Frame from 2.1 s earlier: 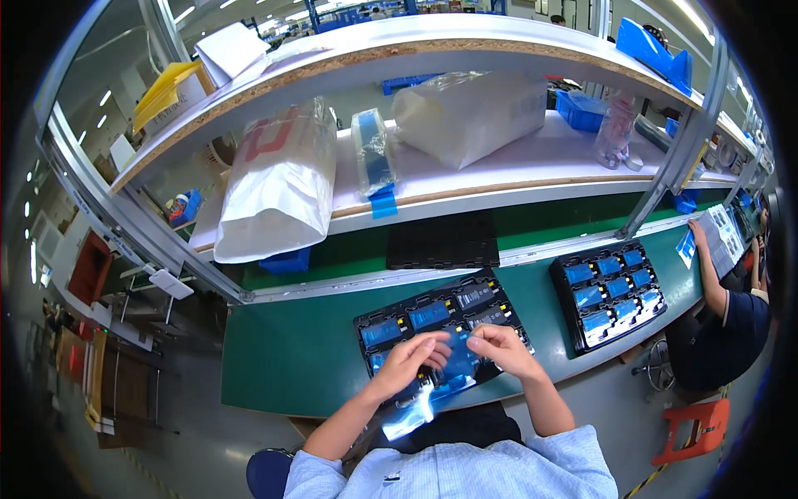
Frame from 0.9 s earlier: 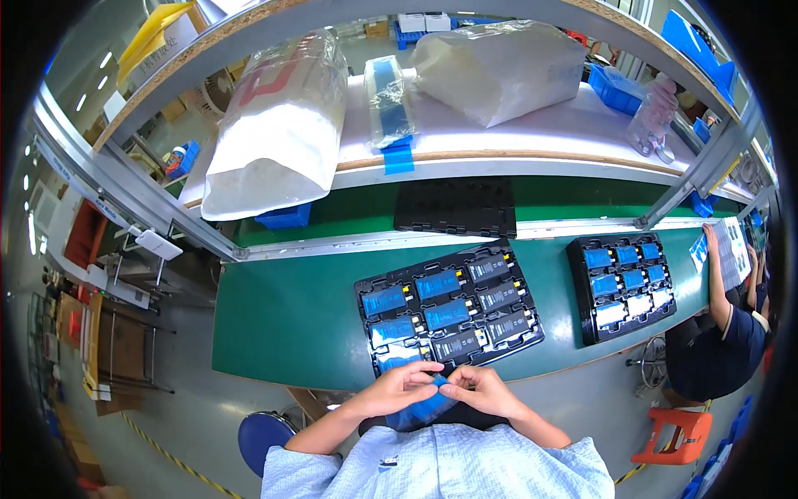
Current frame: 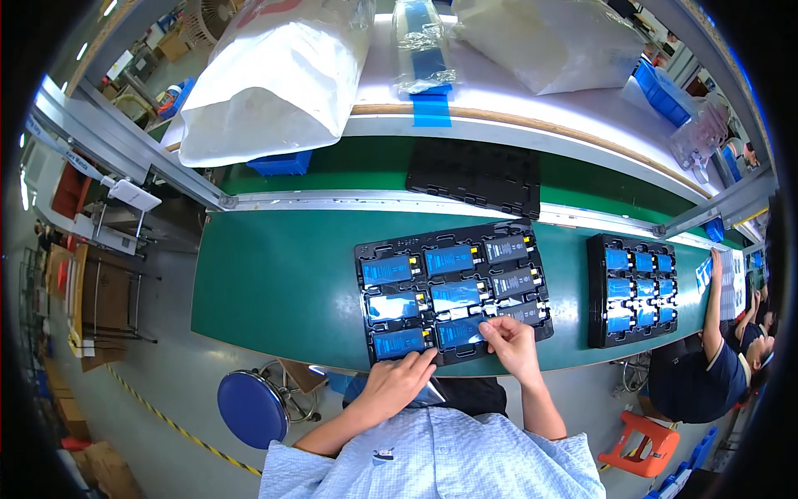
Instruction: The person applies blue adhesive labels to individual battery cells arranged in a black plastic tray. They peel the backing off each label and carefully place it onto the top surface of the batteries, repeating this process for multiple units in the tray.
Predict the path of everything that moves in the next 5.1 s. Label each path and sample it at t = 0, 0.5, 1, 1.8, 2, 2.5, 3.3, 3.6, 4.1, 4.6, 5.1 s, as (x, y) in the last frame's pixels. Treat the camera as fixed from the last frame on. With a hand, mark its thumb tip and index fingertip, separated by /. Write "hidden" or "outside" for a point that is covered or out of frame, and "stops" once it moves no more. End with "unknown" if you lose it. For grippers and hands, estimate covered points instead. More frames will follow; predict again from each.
clear label backing strip: (425, 390) (424, 392) (425, 392) (417, 399) (415, 401) (420, 396) (444, 375) (460, 380) (470, 383) (475, 382) (475, 378)
blue adhesive label: hidden hidden hidden hidden (453, 395) (439, 385) (553, 323) (516, 317) stops
left hand: (433, 370)/(432, 354) (433, 366)/(434, 349) (428, 368)/(441, 346) (455, 397)/(460, 380) (427, 392)/(431, 382) (441, 371)/(452, 352) (446, 359)/(428, 362) (483, 354)/(487, 336) (484, 350)/(489, 330) (485, 349)/(491, 329) (473, 347)/(493, 325)
right hand: (483, 326)/(482, 330) (478, 329)/(480, 331) (478, 328)/(481, 329) (455, 406)/(454, 392) (478, 395)/(482, 390) (447, 387)/(450, 381) (552, 328)/(547, 328) (531, 312)/(529, 316) stops

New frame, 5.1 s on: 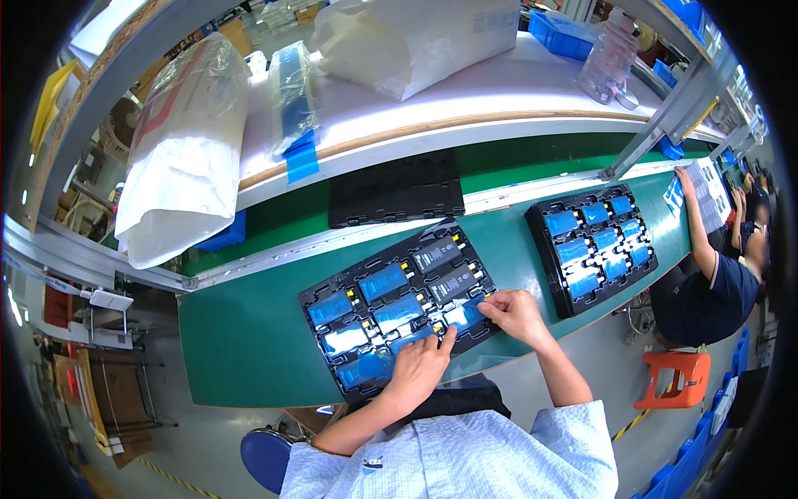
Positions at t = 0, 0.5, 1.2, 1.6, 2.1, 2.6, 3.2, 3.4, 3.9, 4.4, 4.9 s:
clear label backing strip: (449, 383) (462, 373) (424, 386) (438, 400) (399, 375) (350, 375) (405, 374) (412, 374) (416, 371) (419, 370) (423, 369)
blue adhesive label: (465, 316) (457, 330) stops
blue adhesive label: hidden hidden (424, 372) (408, 379) (399, 364) (484, 321) (490, 276) (454, 300) (446, 298) stops
left hand: (438, 355)/(450, 329) (444, 350)/(448, 330) (416, 372)/(420, 353) (409, 367)/(420, 360) (398, 366)/(398, 340) (329, 358)/(328, 350) (412, 349)/(409, 333) (420, 343)/(419, 323) (426, 336)/(421, 318) (428, 335)/(424, 316) (424, 338)/(429, 310)
right hand: (481, 307)/(486, 305) (503, 295)/(510, 303) (429, 381)/(437, 376) (416, 385)/(413, 372) (408, 378)/(409, 363) (507, 320)/(505, 326) (510, 274)/(511, 284) (478, 295)/(480, 301) (465, 291)/(469, 295) stops

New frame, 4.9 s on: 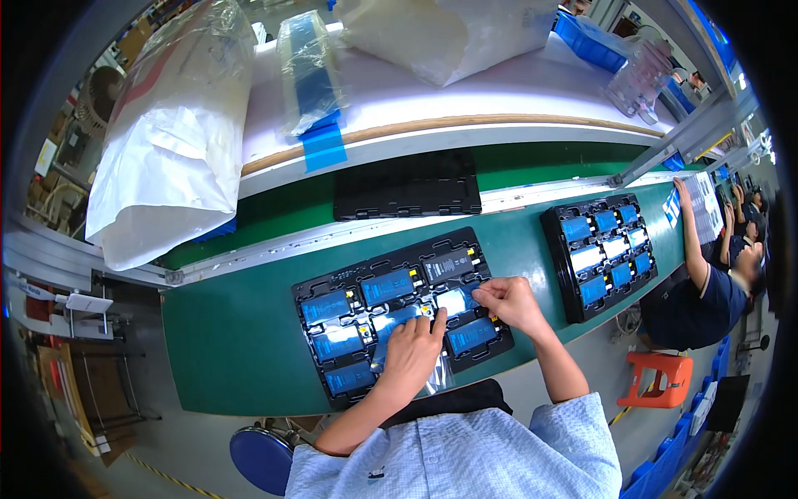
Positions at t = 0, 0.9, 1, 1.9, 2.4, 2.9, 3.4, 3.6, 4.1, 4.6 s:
clear label backing strip: (433, 373) hidden hidden (415, 403) (385, 389) (353, 372) (369, 369) (368, 373) (366, 374) (372, 362)
blue adhesive label: hidden hidden hidden (416, 400) (457, 365) (498, 325) (446, 264) stops
left hand: (434, 340)/(441, 312) (472, 443)/(491, 443) (457, 432)/(478, 429) (418, 398)/(415, 393) (415, 385)/(426, 383) (322, 341)/(330, 340) (410, 309)/(411, 304) (413, 311)/(415, 299) (412, 304)/(414, 284) (412, 301)/(422, 272)
right hand: (476, 294)/(480, 296) (446, 412)/(436, 406) (450, 403)/(444, 399) (432, 403)/(429, 386) (447, 413)/(443, 404) (519, 323)/(516, 325) (467, 256)/(466, 260) stops

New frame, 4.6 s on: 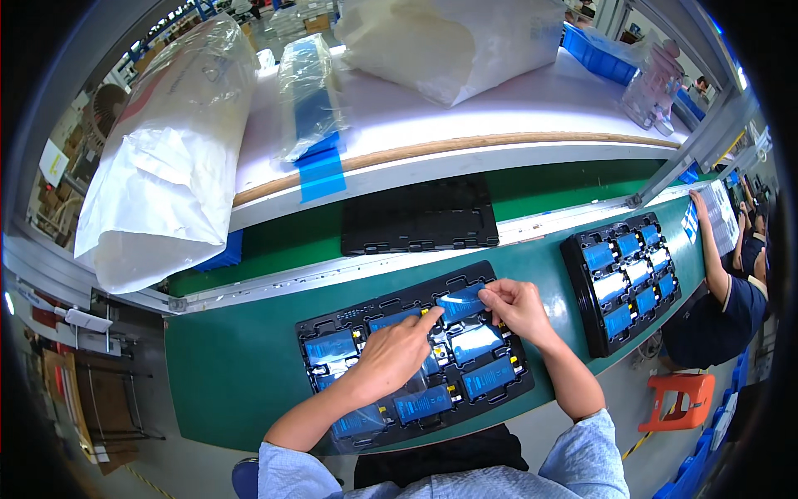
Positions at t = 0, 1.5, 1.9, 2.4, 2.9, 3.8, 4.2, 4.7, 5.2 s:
clear label backing strip: (380, 405) (321, 442) hidden hidden hidden hidden hidden hidden hidden
blue adhesive label: (463, 302) (477, 315) stops
left hand: (425, 341)/(435, 311) (320, 451)/(319, 450) (327, 386)/(327, 384) (285, 424)/(283, 424) (400, 404)/(398, 387) (414, 423)/(416, 401) (408, 430)/(410, 407) (406, 436)/(409, 411) (436, 457)/(441, 416)
right hand: (482, 294)/(483, 297) (556, 356)/(555, 365) (524, 355)/(527, 362) (534, 360)/(537, 370) (517, 357)/(524, 367) (508, 360)/(519, 369) (510, 362)/(520, 371) (504, 359)/(514, 364) (502, 356)/(511, 364)

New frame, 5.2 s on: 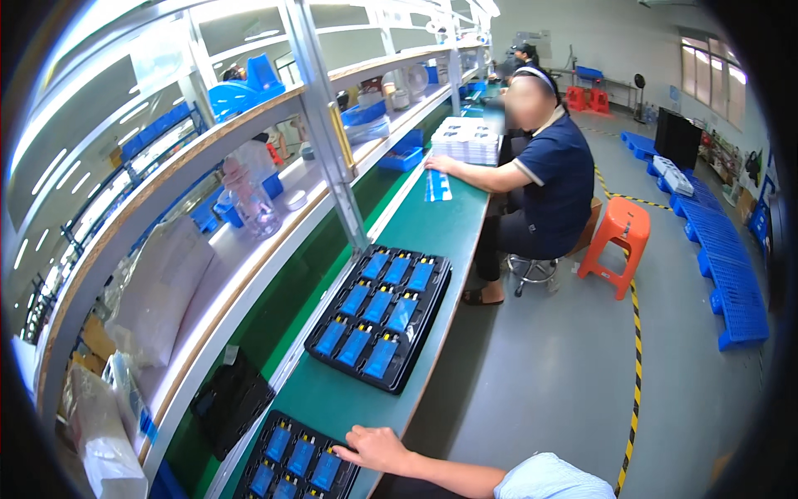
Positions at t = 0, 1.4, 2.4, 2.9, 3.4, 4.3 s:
left hand: outside (535, 461)/(447, 400) (530, 466)/(414, 409) (523, 461)/(400, 401) (536, 460)/(406, 399) (560, 433)/(519, 384)
right hand: (336, 450)/(360, 446) (335, 439)/(357, 443) (337, 439)/(356, 444) (336, 442)/(355, 446) (340, 440)/(356, 447) (342, 453)/(343, 446)

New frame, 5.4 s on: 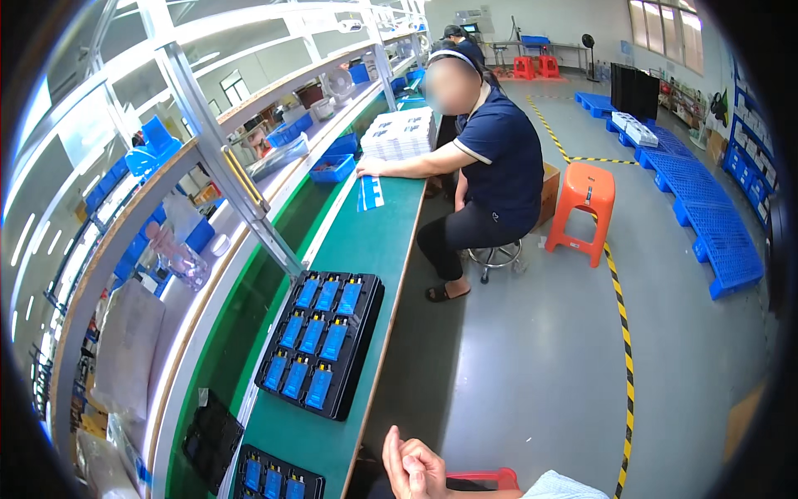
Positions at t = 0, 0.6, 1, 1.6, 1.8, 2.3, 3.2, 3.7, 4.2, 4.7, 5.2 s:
black plastic tray of batteries: (274, 484) (274, 484) (274, 484) (274, 484) (274, 484) (274, 484) (274, 484) outside outside (257, 441) (313, 340)
blue adhesive label: outside outside outside outside outside outside outside outside outside (297, 445) (350, 340)
blue adhesive label: (294, 490) (294, 490) (294, 490) (294, 490) (294, 490) (294, 490) (294, 490) (312, 485) (302, 483) (310, 388) (365, 291)
blue adhesive label: (273, 484) (273, 484) (273, 484) (273, 484) (273, 484) (273, 484) (273, 484) (286, 476) (277, 474) (284, 384) (338, 289)
blue adhesive label: (253, 474) (253, 474) (253, 474) (253, 474) (253, 474) (253, 474) (253, 474) (261, 468) (253, 466) (259, 382) (314, 287)
left hand: (415, 460)/(391, 432) (417, 462)/(409, 433) (287, 459)/(222, 347) (293, 385)/(259, 338) (274, 393)/(237, 338) (406, 429)/(395, 383) outside outside outside outside (304, 405)/(293, 405)
right hand: (401, 457)/(405, 466) (402, 457)/(407, 464) (413, 459)/(420, 465) (395, 467)/(404, 473) (379, 474)/(389, 479) outside outside (301, 469)/(314, 458) (286, 466)/(306, 463) (301, 359)/(316, 364) (363, 263)/(378, 270)

